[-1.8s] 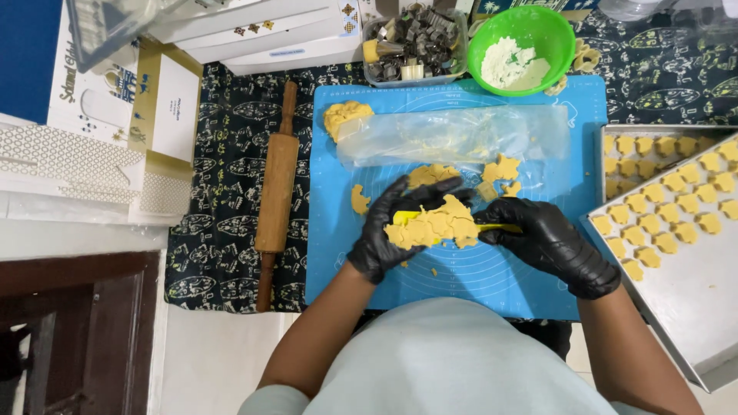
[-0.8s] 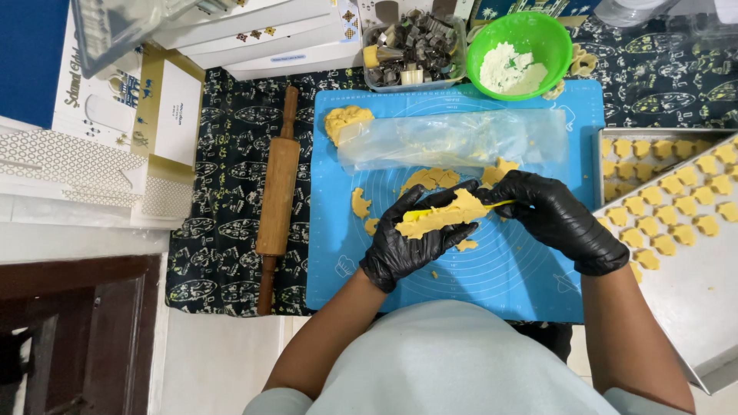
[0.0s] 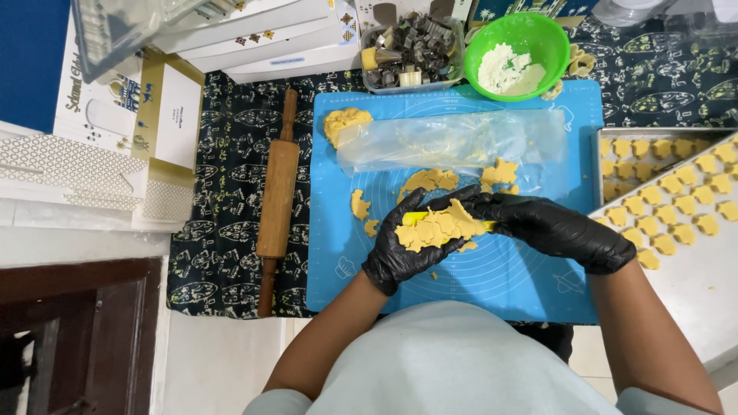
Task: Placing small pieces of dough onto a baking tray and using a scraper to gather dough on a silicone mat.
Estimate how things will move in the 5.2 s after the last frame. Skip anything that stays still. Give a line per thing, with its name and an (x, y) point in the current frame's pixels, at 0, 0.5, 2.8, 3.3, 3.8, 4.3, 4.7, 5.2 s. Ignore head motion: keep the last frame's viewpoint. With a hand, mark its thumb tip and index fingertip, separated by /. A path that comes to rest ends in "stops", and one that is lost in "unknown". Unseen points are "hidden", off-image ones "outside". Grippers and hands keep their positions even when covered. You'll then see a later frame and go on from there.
yellow plastic spatula: (459, 220) (458, 214) (518, 177) stops
large bunch of cut dough pieces: (441, 227) (441, 229) (425, 215) (423, 216) (421, 217) (435, 216) (431, 219) (425, 215)
left hand: (423, 191)/(465, 190) (419, 193)/(460, 195) (406, 185)/(451, 181) (405, 178)/(450, 183) (396, 184)/(441, 182) (400, 186)/(447, 176) (401, 187)/(448, 179) (382, 190)/(439, 167)

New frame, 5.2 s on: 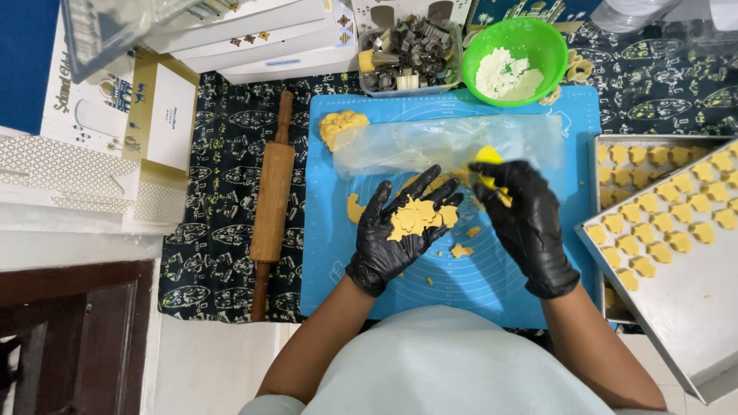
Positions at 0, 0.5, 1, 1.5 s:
left hand: (377, 191)/(434, 170) (368, 183)/(423, 162) (365, 177)/(427, 162) (370, 179)/(426, 164)
right hand: (466, 180)/(472, 159) (444, 217)/(449, 199) (467, 204)/(461, 190) (442, 200)/(462, 185)

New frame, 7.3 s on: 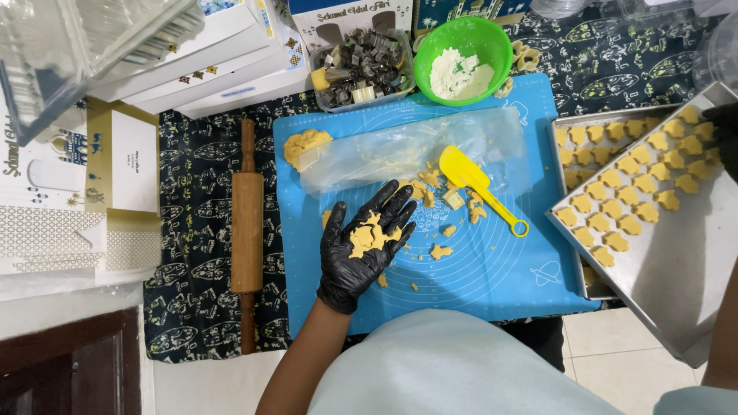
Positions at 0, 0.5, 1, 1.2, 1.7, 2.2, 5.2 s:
large bunch of cut dough pieces: (370, 236) (370, 236) (378, 234) (399, 228) (395, 230) (400, 232) (374, 235)
left hand: (340, 200)/(393, 183) (333, 206)/(389, 184) (343, 198)/(399, 181) (370, 189)/(424, 178) (375, 189)/(421, 182) (381, 189)/(426, 179) (353, 209)/(390, 190)

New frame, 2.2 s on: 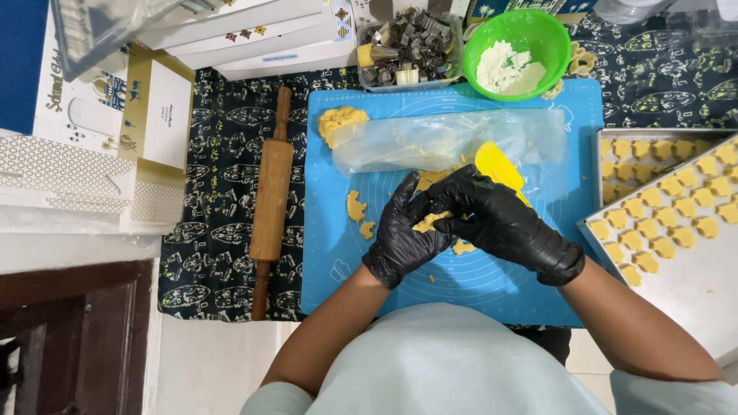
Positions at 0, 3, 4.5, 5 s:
yellow plastic spatula: (509, 178) (509, 178) (505, 224) (489, 216)
large bunch of cut dough pieces: (430, 221) (405, 220) hidden hidden
left hand: (418, 175)/(465, 172) (388, 191)/(427, 177) (428, 208)/(438, 186) (445, 205)/(447, 179)

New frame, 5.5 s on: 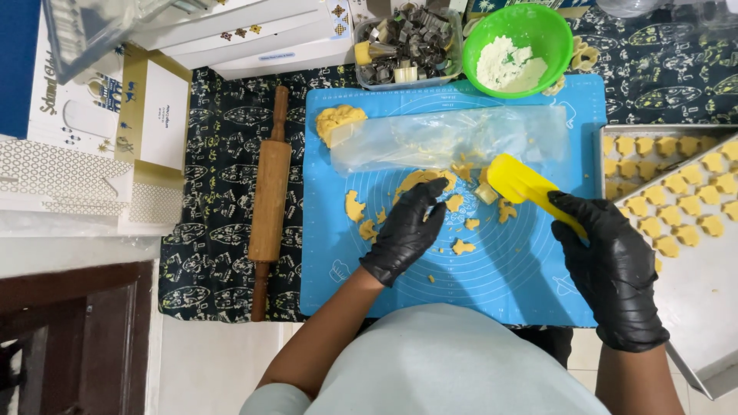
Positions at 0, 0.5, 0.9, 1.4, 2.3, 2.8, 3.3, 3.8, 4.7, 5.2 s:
yellow plastic spatula: (534, 190) (530, 196) (502, 222) (496, 203) (464, 189) (462, 203) (510, 161) (499, 166) stops
small bunch of cut dough pieces: (427, 178) (427, 178) (427, 178) (427, 178) (431, 180) (431, 201) (419, 226) (417, 223) (398, 240) (396, 241)
left hand: (444, 208)/(446, 182) (460, 214)/(472, 187) (436, 227)/(438, 197) (404, 213)/(404, 186) (396, 208)/(393, 178) (395, 171)/(432, 164) (391, 168)/(446, 153) (395, 178)/(429, 167) (400, 192)/(436, 189) (400, 206)/(435, 188)
right hand: (557, 228)/(561, 194) (553, 231)/(556, 201) (521, 248)/(516, 218) (518, 213)/(524, 216) (480, 199)/(472, 180) (480, 216)/(479, 204) (518, 190)/(524, 173) (426, 239)/(429, 210) (450, 195)/(464, 181) (451, 197)/(455, 175)

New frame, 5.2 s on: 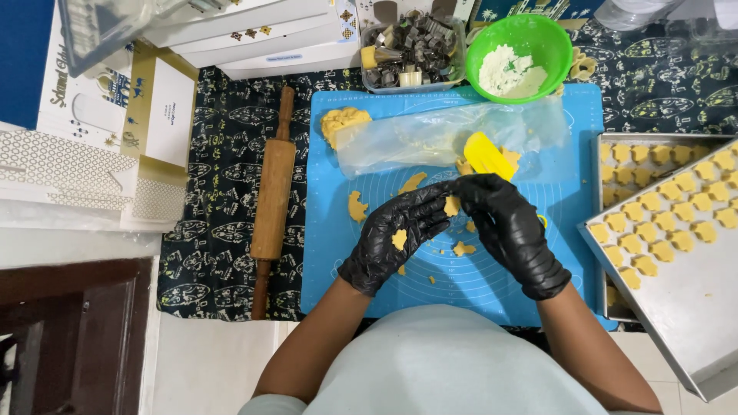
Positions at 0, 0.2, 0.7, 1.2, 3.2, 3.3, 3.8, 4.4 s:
small bunch of cut dough pieces: (399, 239) (399, 239) (400, 237) (401, 236) (387, 235) (387, 235) (400, 233) (414, 220)
small flower-shaped dough piece: (451, 205) (450, 210) (453, 201) (454, 203) hidden outside hidden hidden
left hand: (403, 205)/(437, 189) (404, 206)/(436, 187) (385, 194)/(421, 182) (395, 193)/(432, 180) (386, 191)/(421, 174) (386, 190)/(422, 174) (390, 180)/(438, 166) (404, 176)/(432, 159)
right hand: (453, 197)/(457, 176) (450, 199)/(450, 175) (490, 185)/(482, 164) (474, 190)/(468, 183) unknown

